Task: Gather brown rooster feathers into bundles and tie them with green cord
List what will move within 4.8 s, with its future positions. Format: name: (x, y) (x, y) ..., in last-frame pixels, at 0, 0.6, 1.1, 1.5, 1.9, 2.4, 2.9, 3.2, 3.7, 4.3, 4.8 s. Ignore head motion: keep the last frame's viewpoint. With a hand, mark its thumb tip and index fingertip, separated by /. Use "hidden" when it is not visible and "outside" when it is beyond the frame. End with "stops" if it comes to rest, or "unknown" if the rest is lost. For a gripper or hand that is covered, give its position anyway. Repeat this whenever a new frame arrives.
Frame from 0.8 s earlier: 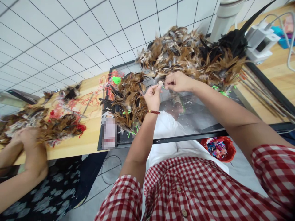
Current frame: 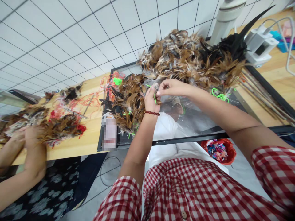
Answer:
small brown feather bundle: (157, 95) (157, 96) (156, 96) (162, 96) (165, 97) (163, 95) (165, 95) (166, 96) (163, 96) (164, 96) (164, 98)
short green cord: (155, 97) (155, 96) (157, 89) (160, 86) (160, 85) (159, 90) (162, 89) (162, 90) (155, 87) (157, 89) (160, 91)
left hand: (152, 82)/(155, 86) (153, 83)/(156, 85) (152, 82)/(154, 89) (159, 84)/(158, 89) (162, 85)/(159, 89) (156, 84)/(156, 88) (162, 85)/(160, 88) (164, 89)/(164, 89) (158, 86)/(160, 89) (159, 89)/(160, 90) (163, 90)/(163, 91)
right hand: (154, 95)/(160, 93) (156, 97)/(158, 99) (162, 92)/(163, 90) (161, 84)/(164, 82) (163, 82)/(165, 80) (157, 84)/(163, 83) (165, 86)/(161, 88) (164, 87)/(161, 88) (161, 91)/(157, 89) (163, 89)/(159, 91) (164, 91)/(162, 92)

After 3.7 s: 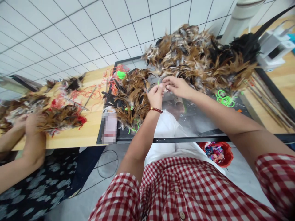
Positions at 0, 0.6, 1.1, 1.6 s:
short green cord: (160, 83) (161, 86) (164, 88) (168, 90)
left hand: (163, 83)/(164, 86) (164, 86)/(165, 87) (167, 88)/(167, 88) (170, 89)/(168, 88)
right hand: (166, 88)/(161, 85) (167, 86)/(163, 88) (169, 89)/(166, 89) (172, 90)/(170, 92)

